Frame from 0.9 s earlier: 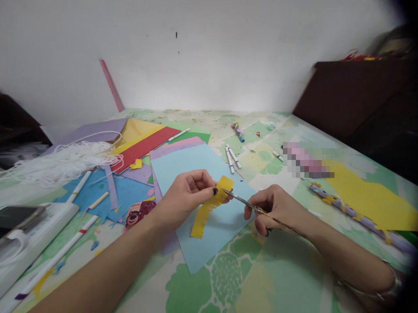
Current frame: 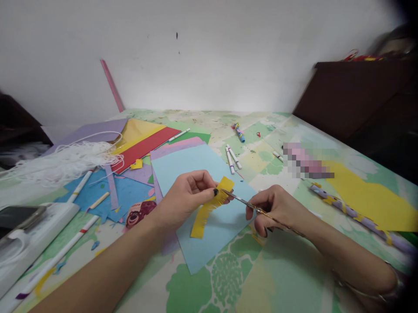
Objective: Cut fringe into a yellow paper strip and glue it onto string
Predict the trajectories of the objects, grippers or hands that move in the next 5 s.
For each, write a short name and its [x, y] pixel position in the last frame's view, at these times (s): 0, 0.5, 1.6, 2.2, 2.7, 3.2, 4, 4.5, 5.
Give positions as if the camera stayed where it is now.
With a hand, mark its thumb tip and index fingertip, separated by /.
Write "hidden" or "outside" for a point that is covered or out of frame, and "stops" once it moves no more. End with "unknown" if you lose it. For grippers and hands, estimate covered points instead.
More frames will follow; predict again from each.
gold-handled scissors: [259, 210] [259, 211] [258, 212] [259, 213] [260, 216] [256, 219] stops
right hand: [250, 230]/[250, 227] [252, 230]/[250, 227] [252, 230]/[251, 229] [249, 231]/[250, 228] [246, 229]/[259, 231] [238, 236]/[255, 233] [235, 235]/[253, 231] stops

